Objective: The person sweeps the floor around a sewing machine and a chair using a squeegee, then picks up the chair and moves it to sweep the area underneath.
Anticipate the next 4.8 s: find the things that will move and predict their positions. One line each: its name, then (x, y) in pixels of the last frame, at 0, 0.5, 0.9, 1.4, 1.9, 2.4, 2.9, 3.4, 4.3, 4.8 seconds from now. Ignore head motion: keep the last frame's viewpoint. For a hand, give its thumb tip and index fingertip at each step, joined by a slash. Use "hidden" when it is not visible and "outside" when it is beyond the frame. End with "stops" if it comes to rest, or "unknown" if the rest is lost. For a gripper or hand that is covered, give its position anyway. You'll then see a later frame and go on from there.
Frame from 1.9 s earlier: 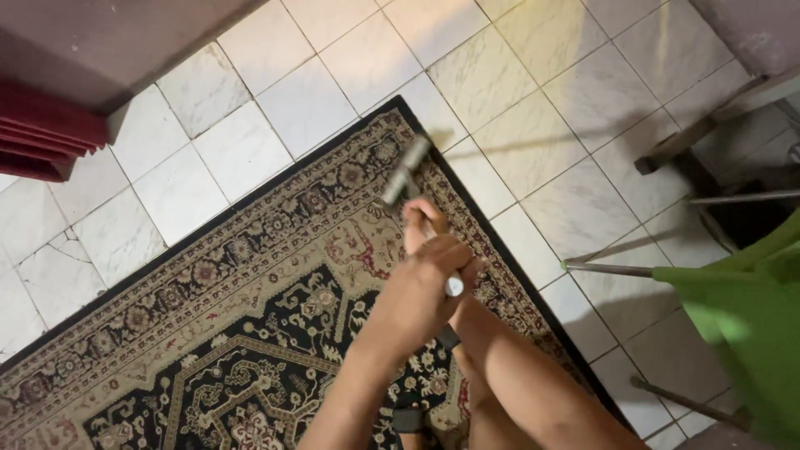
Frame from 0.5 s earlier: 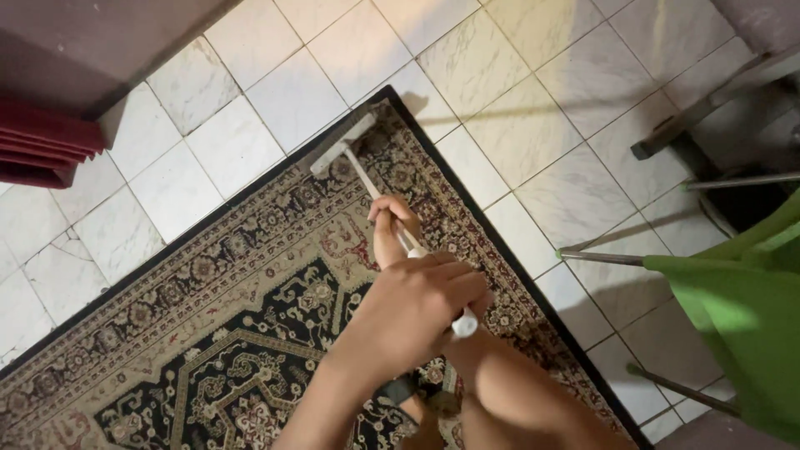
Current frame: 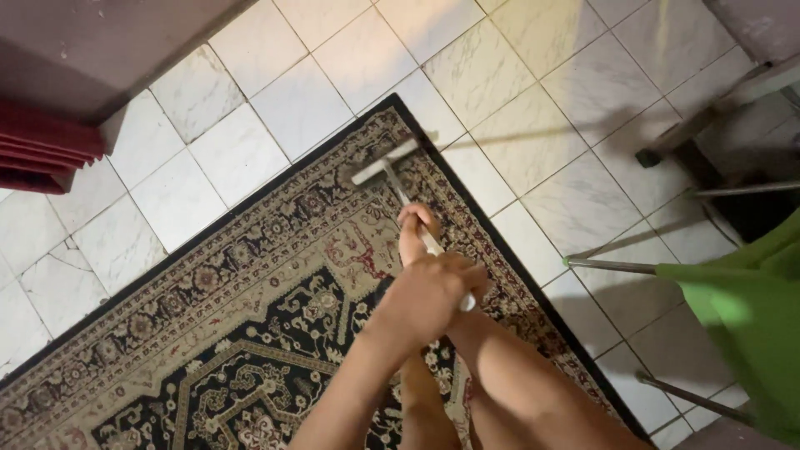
long-handled broom with white grip: (404, 200) (371, 202) (225, 141) (190, 152) (321, 91) (363, 93) (293, 47) (219, 32) (122, 105) (87, 147)
left hand: (458, 297)/(472, 296) (407, 284)/(398, 295) (313, 228)/(318, 230) (222, 211)/(216, 244) (366, 103)/(360, 132) (417, 120)/(408, 134) (377, 97)/(370, 107) (308, 70)/(307, 74) (54, 139)/(66, 132) outside
right hand: (409, 213)/(402, 215) (369, 215)/(362, 218) (257, 164)/(250, 171) (206, 184)/(209, 176) (356, 113)/(353, 118) (398, 119)/(387, 125) (332, 90)/(318, 96) (250, 77)/(243, 84) (151, 158)/(150, 150) (132, 186)/(135, 179)

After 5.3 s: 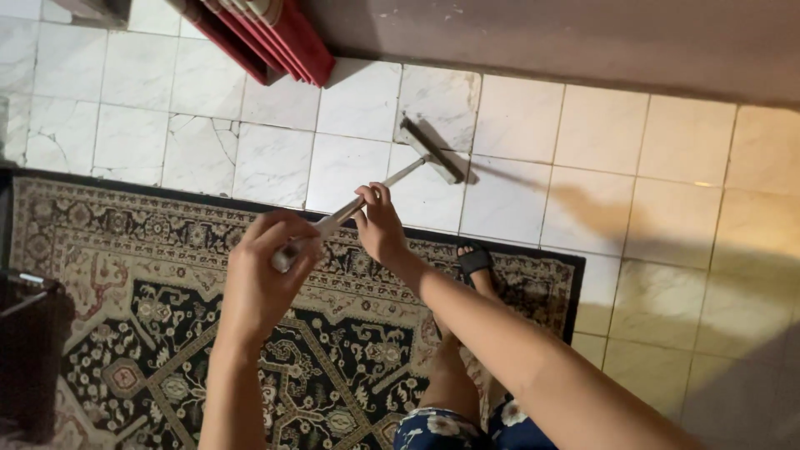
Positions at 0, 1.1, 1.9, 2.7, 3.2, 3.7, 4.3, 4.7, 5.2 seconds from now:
long-handled broom with white grip: (372, 195) (293, 174) (27, 162) outside outside outside outside outside outside
left hand: (316, 250)/(318, 234) (282, 237)/(284, 241) (42, 220)/(54, 210) outside outside outside outside outside outside
right hand: (358, 210)/(359, 195) (304, 221)/(289, 223) (88, 208)/(57, 204) outside outside outside outside outside outside

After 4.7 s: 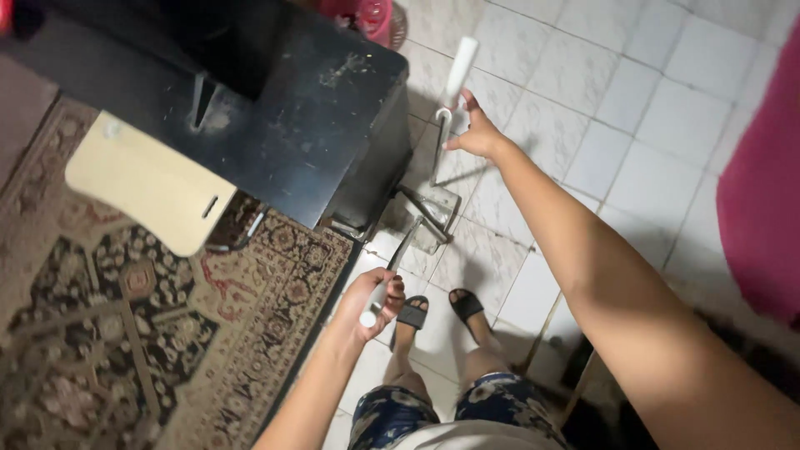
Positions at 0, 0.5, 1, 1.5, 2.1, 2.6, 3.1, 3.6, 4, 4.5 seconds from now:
long-handled broom with white grip: (400, 250) (420, 233) (412, 281) (458, 235) (400, 279) (303, 390) outside outside outside outside
left hand: (393, 273)/(389, 281) (420, 245)/(417, 253) (414, 341)/(411, 338) (461, 280)/(459, 280) (382, 369)/(369, 334) outside/(295, 448) outside outside outside outside
right hand: (445, 145)/(461, 91) (435, 148)/(438, 148) (450, 130)/(454, 121) (473, 135)/(479, 127) (485, 134)/(496, 116) (366, 302)/(359, 302) outside outside outside outside

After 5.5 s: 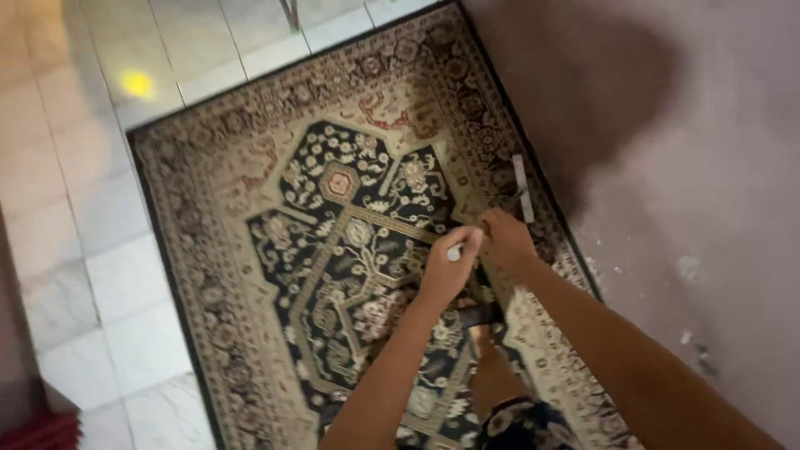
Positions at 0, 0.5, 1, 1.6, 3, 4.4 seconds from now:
long-handled broom with white grip: (490, 222) (360, 205) (465, 163) (370, 125) (322, 143) (193, 73)
left hand: (481, 231)/(485, 242) (410, 193)/(406, 204) (434, 168)/(446, 177) (362, 123)/(370, 119) (355, 119)/(363, 135) (185, 14)/(202, 29)
right hand: (488, 238)/(487, 232) (353, 212)/(337, 208) (428, 194)/(431, 181) (350, 154)/(354, 154) (319, 185)/(331, 189) (219, 134)/(227, 136)

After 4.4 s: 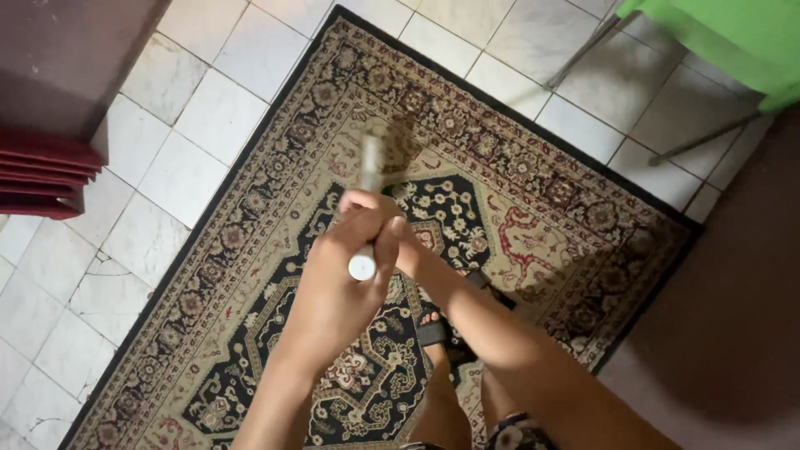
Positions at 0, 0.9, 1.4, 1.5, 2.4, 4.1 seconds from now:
long-handled broom with white grip: (368, 200) (351, 187) (216, 180) (194, 191) (266, 281) outside
left hand: (393, 238)/(395, 253) (333, 204)/(345, 211) (222, 197)/(224, 205) (162, 216)/(173, 225) (207, 288)/(215, 302) outside
right hand: (343, 221)/(348, 226) (328, 210)/(330, 201) (223, 204)/(221, 203) (189, 207)/(194, 205) (249, 276)/(274, 277) outside

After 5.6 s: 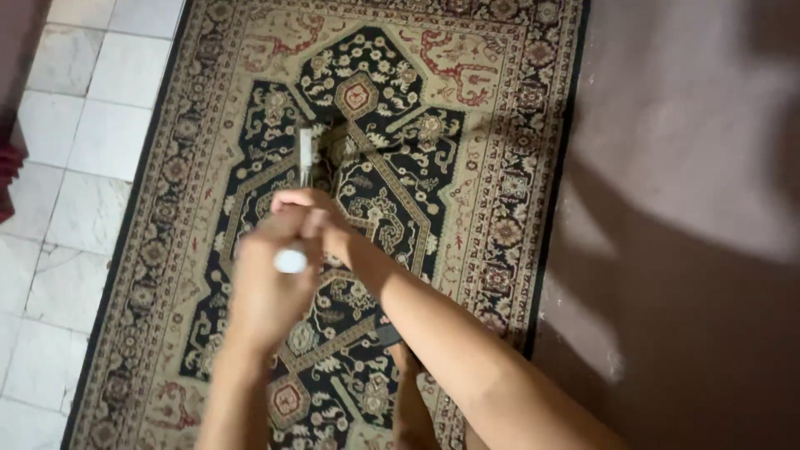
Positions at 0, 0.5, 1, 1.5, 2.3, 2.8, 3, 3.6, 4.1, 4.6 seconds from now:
long-handled broom with white grip: (302, 200) (429, 294) (250, 352) (288, 394) outside outside outside outside outside outside
left hand: (318, 218)/(327, 235) (366, 288)/(381, 312) (211, 406)/(229, 431) outside outside outside outside outside outside outside
right hand: (277, 223)/(283, 230) (409, 291)/(403, 296) (235, 346)/(237, 346) (279, 384)/(286, 386) (354, 417)/(355, 434) outside outside outside outside outside

